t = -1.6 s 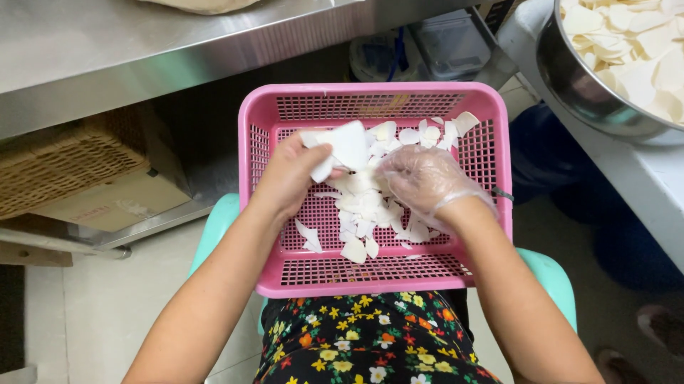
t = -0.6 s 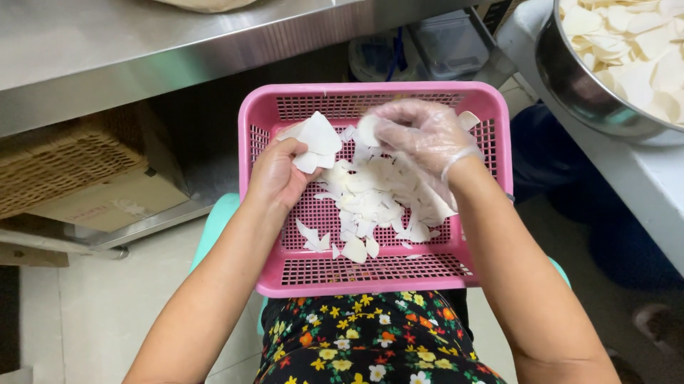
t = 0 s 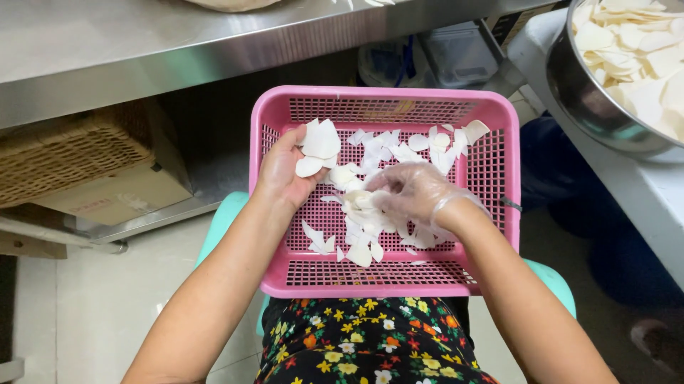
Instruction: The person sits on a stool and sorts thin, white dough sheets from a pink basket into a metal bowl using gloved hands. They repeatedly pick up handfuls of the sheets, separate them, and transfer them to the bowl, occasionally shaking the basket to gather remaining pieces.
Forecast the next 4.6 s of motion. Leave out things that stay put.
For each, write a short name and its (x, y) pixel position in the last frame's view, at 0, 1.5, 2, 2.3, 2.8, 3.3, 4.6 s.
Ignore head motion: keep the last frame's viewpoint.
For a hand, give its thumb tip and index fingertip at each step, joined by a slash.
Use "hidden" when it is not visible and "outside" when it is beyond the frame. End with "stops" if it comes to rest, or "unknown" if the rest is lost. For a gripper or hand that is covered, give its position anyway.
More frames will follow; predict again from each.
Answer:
handful of white dough sheets: (317, 147) (336, 161) (335, 161) (334, 160) (326, 150) (318, 143) (342, 164)
left hand: (303, 128)/(317, 129) (334, 152)/(336, 136) (331, 149)/(334, 136) (330, 149)/(335, 135) (315, 125)/(330, 126) (313, 124)/(320, 118) (321, 134)/(345, 139)
right hand: (380, 200)/(374, 186) (383, 208)/(385, 182) (381, 213)/(382, 189) (387, 183)/(384, 171) (367, 150)/(358, 139) (346, 186)/(342, 169) (415, 215)/(417, 207)

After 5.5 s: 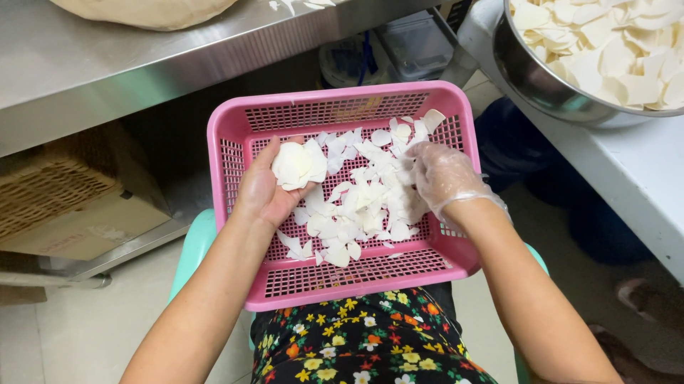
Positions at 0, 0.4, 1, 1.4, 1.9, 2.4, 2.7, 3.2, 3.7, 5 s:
handful of white dough sheets: (299, 164) (299, 166) (297, 166) (297, 169) (298, 167) (298, 167) (300, 167) (320, 182) (307, 168) (295, 155)
left hand: (276, 140)/(299, 140) (276, 142)/(299, 142) (275, 143)/(298, 143) (275, 144)/(298, 144) (276, 144)/(298, 144) (276, 145)/(299, 144) (279, 145)/(302, 145) (295, 151)/(326, 153) (285, 146)/(306, 143) (276, 133)/(298, 136)
right hand: (416, 179)/(404, 163) (390, 203)/(384, 185) (411, 186)/(405, 174) (395, 206)/(398, 174) (387, 206)/(388, 178) (373, 225)/(375, 203) (376, 215)/(373, 197) (356, 149)/(355, 142) (367, 229)/(361, 216) (320, 227)/(306, 217)

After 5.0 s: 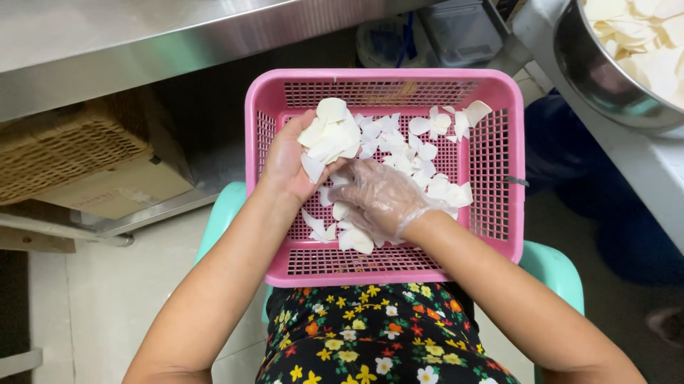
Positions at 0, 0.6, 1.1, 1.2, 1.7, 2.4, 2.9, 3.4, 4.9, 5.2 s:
handful of white dough sheets: (329, 135) (320, 135) (323, 137) (324, 136) (325, 136) (325, 136) (332, 141) (359, 172) (313, 132) (335, 145)
few white dough pieces: hidden hidden hidden hidden hidden (354, 237) (391, 191) (381, 149) hidden hidden
left hand: (313, 111)/(334, 117) (306, 111)/(324, 113) (307, 116)/(324, 117) (307, 117)/(323, 117) (306, 116)/(326, 117) (308, 116)/(328, 119) (318, 119)/(335, 122) (337, 137)/(363, 140) (297, 107)/(315, 107) (320, 125)/(334, 120)
right hand: (348, 212)/(335, 200) (390, 169)/(383, 165) (412, 238)/(410, 210) (403, 229)/(399, 204) (378, 234)/(369, 225) (379, 237)/(347, 236) (391, 187)/(385, 187) (376, 135)/(368, 122) (417, 223)/(422, 208) (423, 192)/(422, 184)

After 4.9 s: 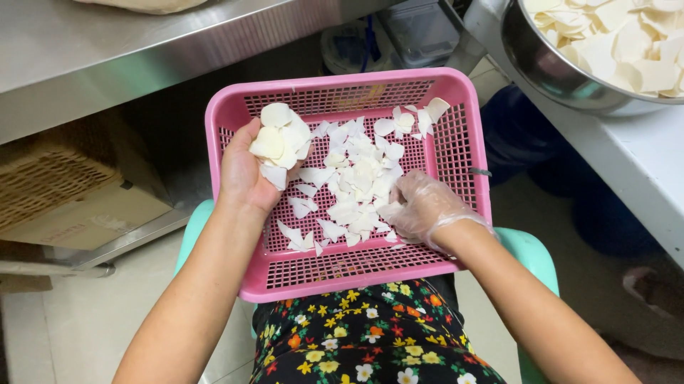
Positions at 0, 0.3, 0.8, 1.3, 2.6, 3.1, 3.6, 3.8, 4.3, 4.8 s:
handful of white dough sheets: (280, 141) (303, 152) (314, 161) (291, 143) (272, 130) (274, 132) (281, 140) (278, 138) (282, 141) (300, 148)
left hand: (260, 118)/(280, 116) (286, 133)/(300, 127) (290, 134)/(310, 130) (263, 117)/(282, 113) (240, 105)/(260, 101) (244, 106)/(263, 101) (253, 115)/(273, 109) (250, 113)/(270, 108) (254, 114)/(273, 111) (275, 125)/(294, 122)
right hand: (391, 221)/(395, 206) (392, 191)/(391, 183) (377, 178)/(374, 149) (360, 194)/(353, 196) (319, 193)/(316, 176) (350, 210)/(349, 201) (357, 228)/(353, 208) (366, 211)/(359, 199) (383, 234)/(381, 212) (395, 212)/(390, 198)

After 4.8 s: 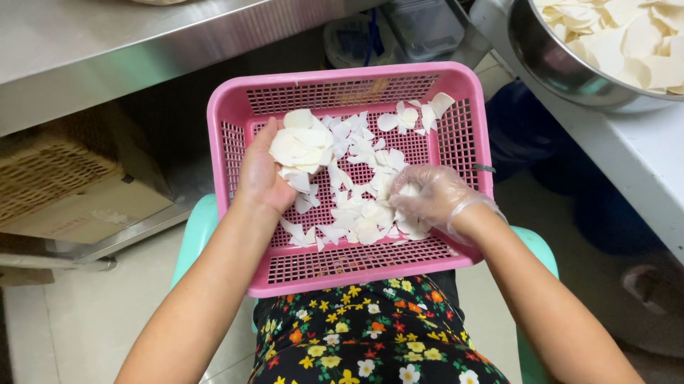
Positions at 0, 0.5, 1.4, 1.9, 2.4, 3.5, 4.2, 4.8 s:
handful of white dough sheets: (301, 145) (344, 177) (464, 105) (496, 84) outside outside hidden hidden
left hand: (276, 121)/(295, 119) (323, 146)/(342, 144) (440, 72)/(454, 73) (474, 52)/(481, 60) outside outside (520, 44)/(525, 44) outside
right hand: (396, 210)/(391, 196) (350, 145)/(340, 141) (452, 155)/(471, 143) (498, 122)/(514, 115) (549, 57)/(558, 48) (493, 86)/(494, 73) (501, 98)/(519, 83) (504, 107)/(524, 77)

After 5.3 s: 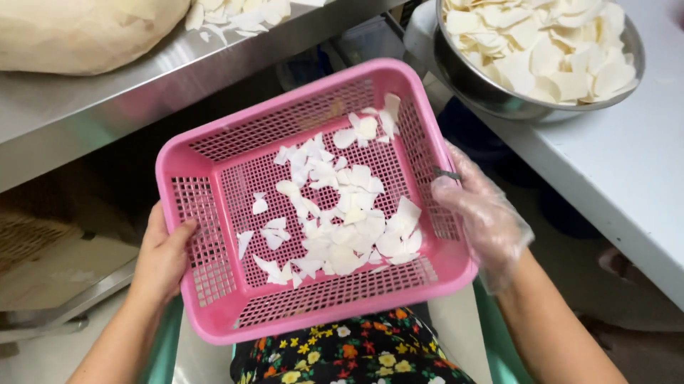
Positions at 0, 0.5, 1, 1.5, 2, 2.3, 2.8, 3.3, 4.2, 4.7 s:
pink plastic basket: (316, 205) (334, 174) (324, 195) (320, 205) stops
few small white dough pieces: hidden hidden hidden hidden (338, 199) (365, 213) (372, 206) (350, 234) (346, 203) (345, 240)
left hand: (194, 226)/(184, 201) (180, 220)/(160, 187) (203, 216)/(184, 177) (254, 255)/(265, 254) (273, 239)/(277, 226) (307, 226)/(310, 219) (339, 238)/(347, 220) (315, 214)/(317, 207) (272, 204)/(281, 198) (300, 217)/(308, 208)
right hand: (424, 194)/(415, 142) (491, 211)/(484, 137) (427, 193)/(440, 156) (327, 249)/(317, 224) (336, 203)/(332, 196) (355, 230)/(352, 218) (375, 196)/(366, 194) (343, 264)/(338, 246) (338, 227)/(333, 218) (349, 258)/(353, 254)

